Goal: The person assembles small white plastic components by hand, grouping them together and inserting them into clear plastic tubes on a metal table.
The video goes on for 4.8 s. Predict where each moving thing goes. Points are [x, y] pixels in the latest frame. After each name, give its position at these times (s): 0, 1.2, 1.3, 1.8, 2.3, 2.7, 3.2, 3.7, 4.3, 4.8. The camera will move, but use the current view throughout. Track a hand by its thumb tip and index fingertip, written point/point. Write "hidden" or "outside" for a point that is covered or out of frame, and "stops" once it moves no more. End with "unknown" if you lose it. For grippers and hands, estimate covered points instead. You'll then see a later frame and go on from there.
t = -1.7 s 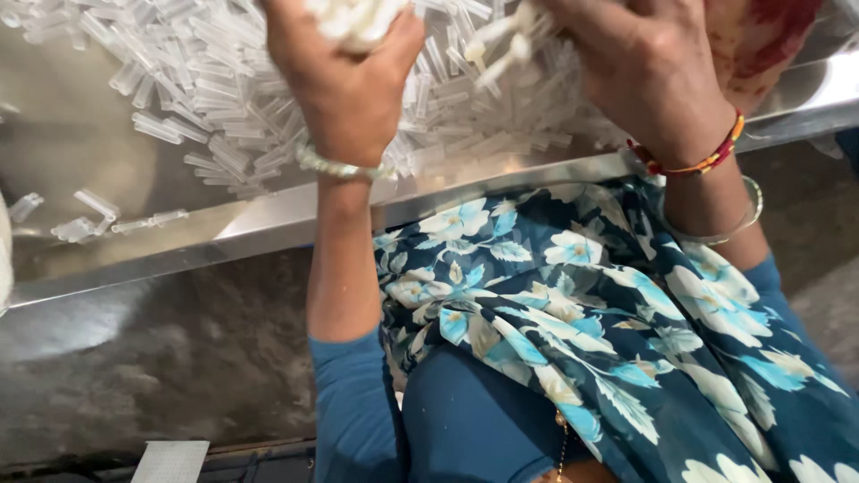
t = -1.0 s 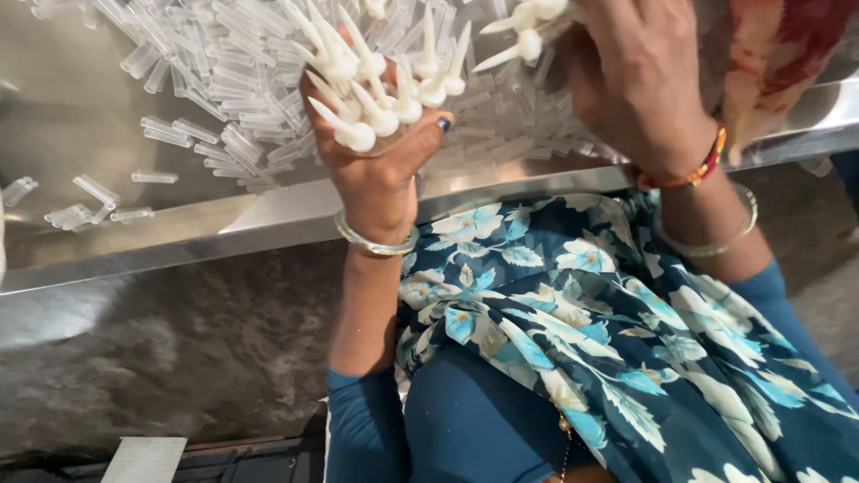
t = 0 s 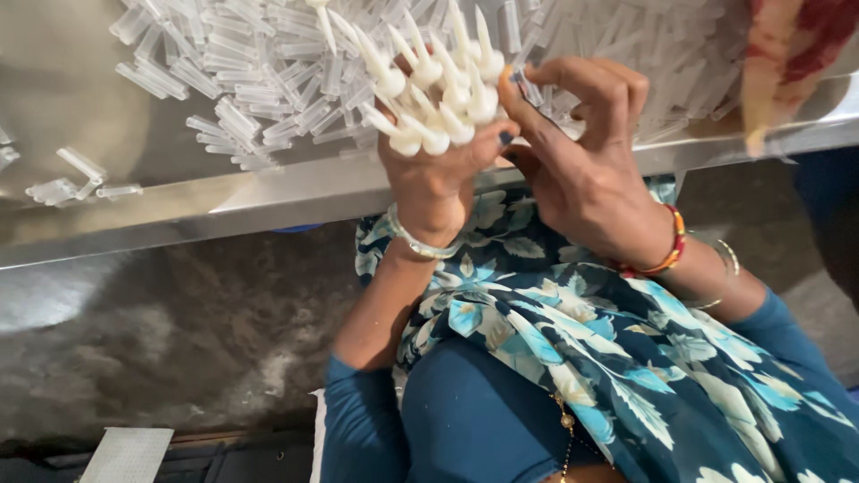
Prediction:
bunch of white plastic applicators: [432, 91] [532, 230] [532, 230] [518, 219] [502, 237] [463, 253] [459, 246] [465, 244] stops
left hand: [499, 145]/[443, 67] [548, 275]/[535, 174] [547, 275]/[535, 174] [538, 270]/[519, 166] [519, 289]/[525, 223] [493, 298]/[448, 211] [488, 290]/[448, 205] [493, 287]/[455, 210] stops
right hand: [512, 148]/[502, 91] [576, 192]/[552, 191] [579, 208]/[549, 202] [577, 195]/[551, 175] [548, 243]/[551, 214] [614, 127]/[599, 108] [586, 119]/[574, 103] [557, 112]/[552, 102] [559, 232]/[543, 215] [544, 173]/[536, 167]

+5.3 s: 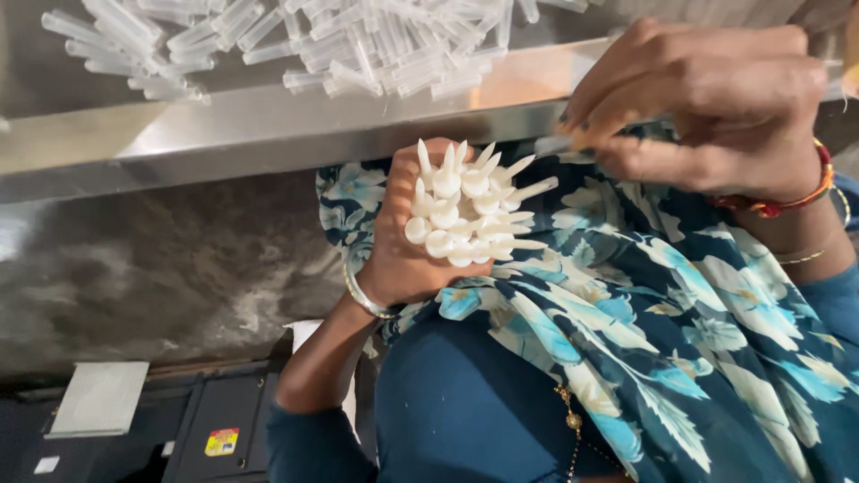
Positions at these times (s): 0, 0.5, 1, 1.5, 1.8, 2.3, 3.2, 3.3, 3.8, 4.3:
bunch of white plastic applicators: [467, 209] [467, 214] [463, 206] [484, 220] [470, 214] [466, 215] [474, 210] [473, 211] [487, 218] [476, 211]
clear plastic tube: [553, 144] [521, 167] [518, 160] [534, 173] [525, 166] [524, 176] [531, 172] [531, 171] [534, 174] [538, 176]
clear plastic tube: hidden hidden hidden hidden hidden [507, 145] [497, 157] [496, 158] [499, 160] [503, 162]
clear plastic tube: hidden hidden hidden hidden hidden hidden [524, 90] [530, 132] hidden hidden
left hand: [496, 261]/[463, 163] [493, 262]/[463, 170] [494, 265]/[453, 156] [506, 273]/[475, 173] [497, 266]/[472, 176] [494, 272]/[458, 159] [494, 273]/[456, 142] [500, 276]/[457, 130] [510, 275]/[482, 139] [503, 276]/[486, 158]
right hand: [591, 136]/[589, 118] [562, 132]/[540, 133] [594, 98]/[560, 83] [545, 219]/[529, 175] [587, 171]/[551, 167] [567, 133]/[549, 128] [547, 59]/[522, 22] [573, 96]/[554, 72] [528, 200]/[527, 177] [541, 36]/[532, 21]

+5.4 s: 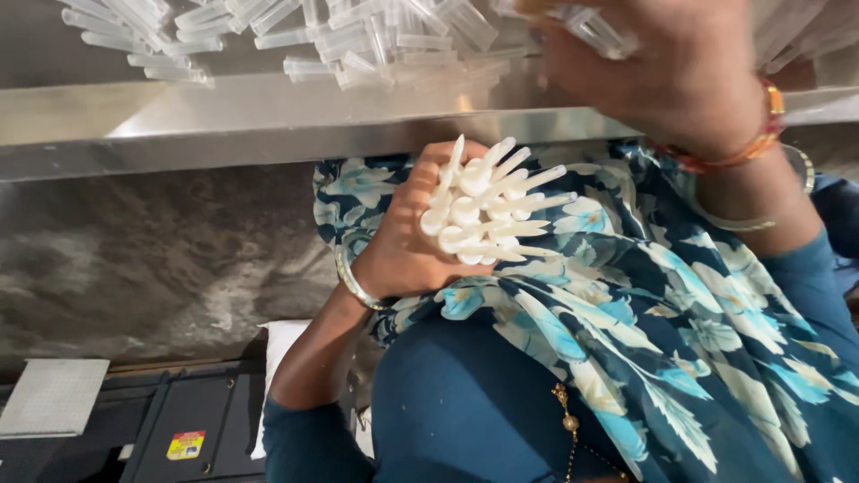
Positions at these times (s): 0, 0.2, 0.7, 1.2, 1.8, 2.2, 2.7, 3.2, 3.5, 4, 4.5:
bunch of white plastic applicators: [486, 209] [488, 213] [512, 226] [521, 231] [513, 220] [517, 225] [525, 232] [539, 238] [538, 240] [550, 248] [526, 230]
clear plastic tube: hidden [526, 147] [572, 175] hidden hidden hidden hidden hidden hidden hidden hidden
left hand: [500, 273]/[500, 184] [507, 278]/[503, 171] [517, 264]/[507, 170] [514, 267]/[509, 173] [519, 271]/[502, 162] [524, 272]/[509, 166] [528, 257]/[515, 174] [503, 230]/[515, 153] [503, 238]/[506, 172] [507, 231]/[539, 157] [509, 232]/[493, 142]

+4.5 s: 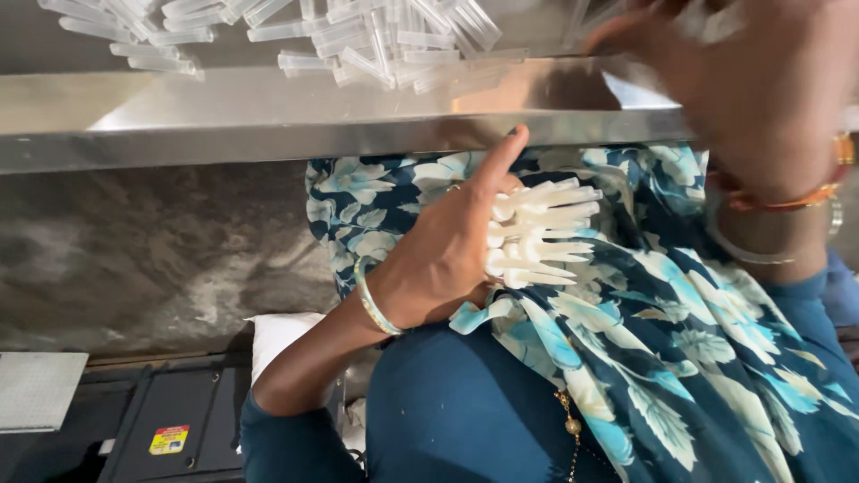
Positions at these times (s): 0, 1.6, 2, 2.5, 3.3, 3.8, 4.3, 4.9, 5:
bunch of white plastic applicators: [534, 233] [500, 217] [505, 218] [521, 213] [513, 205] [511, 202] [490, 187] stops
left hand: [514, 234]/[506, 143] [516, 272]/[466, 135] [519, 278]/[488, 127] [536, 268]/[466, 115] [531, 270]/[463, 98] [534, 255]/[471, 102] [509, 253]/[449, 93] stops

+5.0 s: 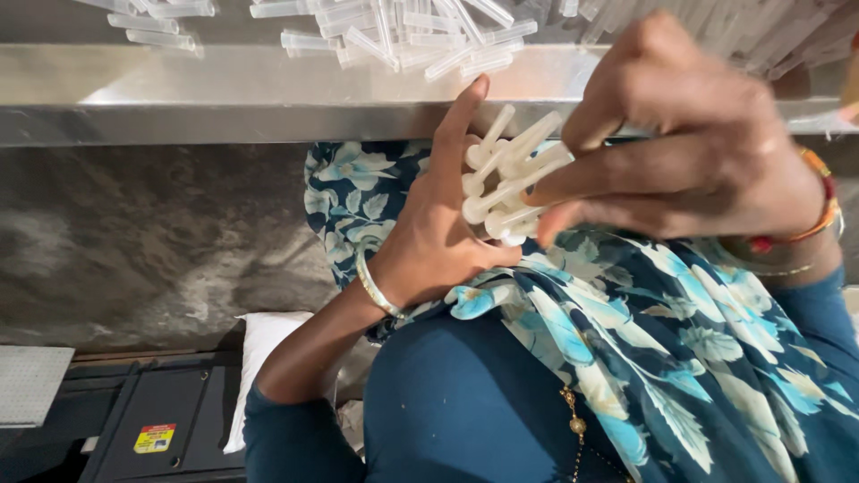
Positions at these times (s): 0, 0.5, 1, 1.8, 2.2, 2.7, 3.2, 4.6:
bunch of white plastic applicators: [507, 181] [484, 178] [494, 179] [459, 169] [466, 170] [466, 173] [454, 170] [449, 162]
left hand: [523, 251]/[471, 85] [503, 246]/[446, 85] [521, 257]/[460, 84] [494, 227]/[415, 89] [507, 238]/[425, 86] [495, 234]/[424, 83] [493, 224]/[409, 87] [485, 223]/[410, 86]
right hand: [564, 227]/[555, 176] [619, 22]/[595, 7] [571, 235]/[567, 204] [573, 20]/[545, 2] [571, 225]/[563, 203] [574, 204]/[573, 166] [602, 39]/[594, 14] [607, 33]/[571, 27]

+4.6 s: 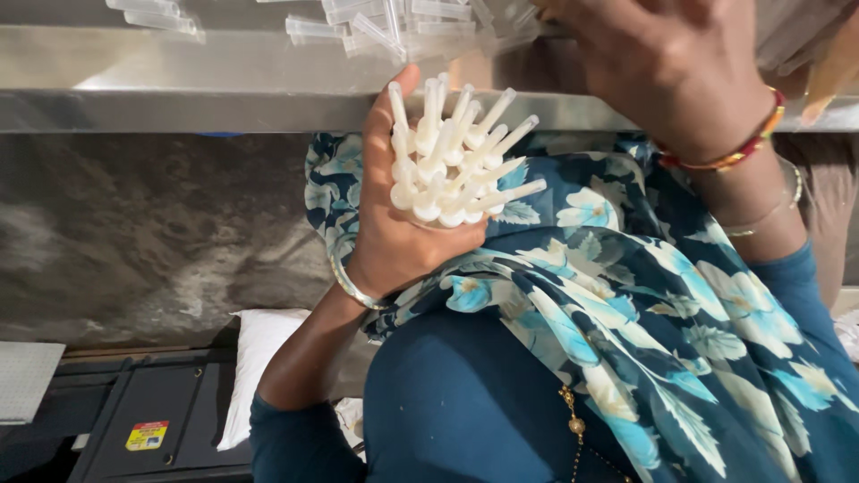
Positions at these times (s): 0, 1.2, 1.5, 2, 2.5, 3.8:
bunch of white plastic applicators: [451, 161] [452, 170] [452, 174] [451, 176] [467, 186] [481, 205]
left hand: [486, 223]/[412, 84] [487, 233]/[413, 91] [485, 235]/[408, 94] [482, 237]/[408, 93] [491, 248]/[430, 99] [502, 230]/[460, 108]
right hand: [611, 34]/[576, 27] [579, 74]/[563, 74] [618, 28]/[601, 12] [600, 210]/[602, 189] [549, 201]/[554, 173] [570, 244]/[558, 207]

